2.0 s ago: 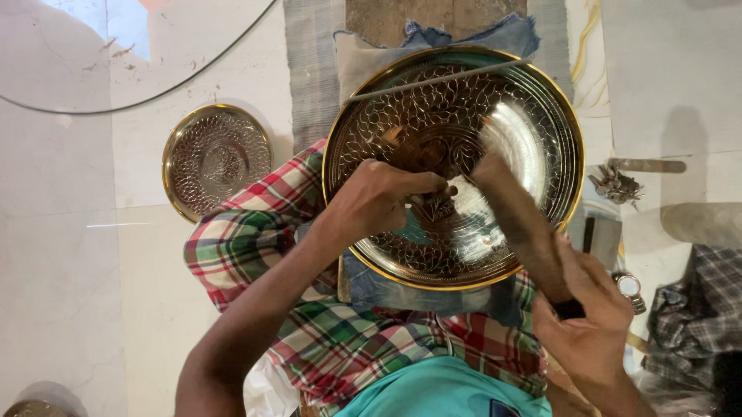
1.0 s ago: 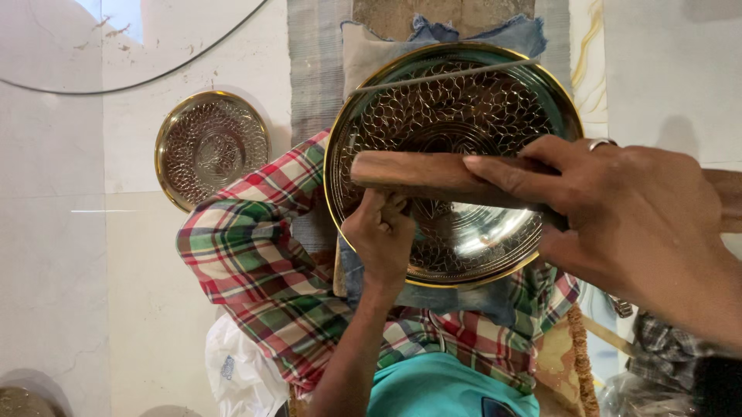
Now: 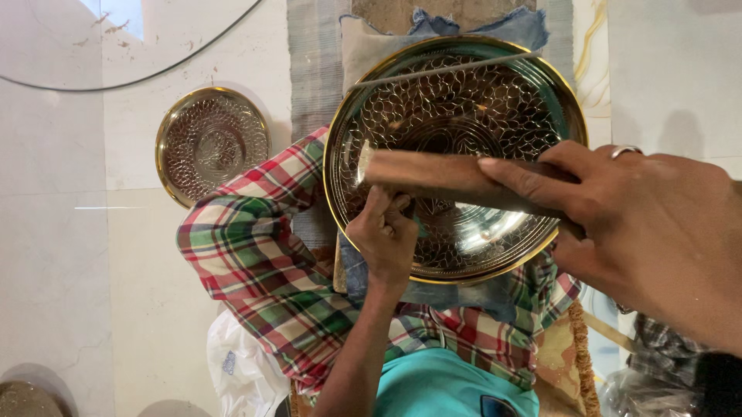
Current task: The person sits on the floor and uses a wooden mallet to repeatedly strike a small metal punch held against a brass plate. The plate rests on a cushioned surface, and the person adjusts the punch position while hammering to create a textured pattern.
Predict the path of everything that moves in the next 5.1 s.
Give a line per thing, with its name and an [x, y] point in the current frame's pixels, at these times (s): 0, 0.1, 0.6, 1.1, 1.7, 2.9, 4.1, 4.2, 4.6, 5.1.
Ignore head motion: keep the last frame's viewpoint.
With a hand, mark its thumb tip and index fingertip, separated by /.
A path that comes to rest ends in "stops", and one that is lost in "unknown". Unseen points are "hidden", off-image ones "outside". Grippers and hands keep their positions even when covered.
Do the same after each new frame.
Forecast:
wooden mallet stick: [551, 191] [548, 185] [534, 169] [540, 226] [554, 267] [550, 223] [549, 200] [537, 192] [514, 169] [545, 219]
small metal punch: [394, 196] [394, 183] [402, 181] [420, 180] [431, 182] [431, 176] [395, 195] [403, 180] [405, 181] [423, 184]
left hand: [394, 201]/[388, 171] [385, 193]/[383, 170] [389, 190]/[400, 172] [396, 200]/[419, 170] [399, 201]/[431, 168] [402, 192]/[432, 173] [394, 201]/[397, 189] [391, 195]/[398, 182] [391, 194]/[398, 183] [403, 208]/[427, 176]
right hand: [589, 230]/[514, 167] [578, 227]/[511, 153] [560, 212]/[490, 150] [557, 264]/[544, 196] [541, 285]/[568, 232] [554, 260]/[565, 195] [575, 234]/[516, 176] [555, 229]/[511, 159] [551, 205]/[475, 153] [565, 258]/[548, 194]

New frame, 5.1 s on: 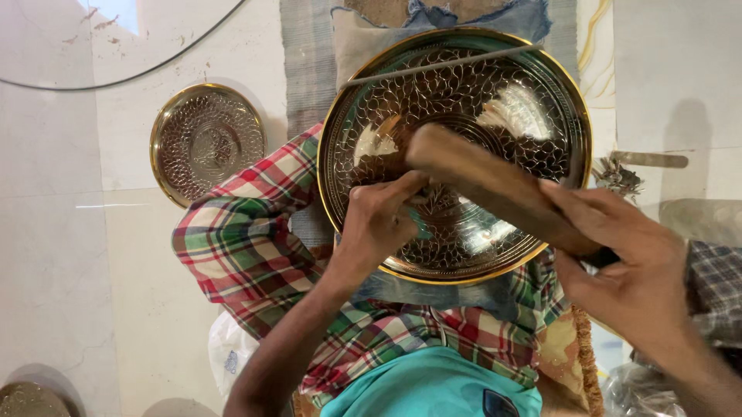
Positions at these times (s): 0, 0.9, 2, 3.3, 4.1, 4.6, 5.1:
wooden mallet stick: [547, 215] [539, 286] [525, 164] [538, 169] [522, 122] [469, 117] [480, 118]
small metal punch: [422, 181] [397, 193] [409, 193] [392, 171] [398, 162] [401, 157] [405, 158]
left hand: [402, 205]/[425, 172] [407, 195]/[404, 186] [412, 206]/[406, 187] [400, 176]/[381, 157] [390, 174]/[381, 140] [388, 174]/[391, 139] [388, 174]/[397, 148]
right hand: [568, 255]/[550, 190] [516, 309]/[549, 257] [563, 205]/[478, 141] [543, 214]/[516, 130] [529, 149]/[426, 106] [507, 151]/[407, 100] [530, 150]/[426, 98]

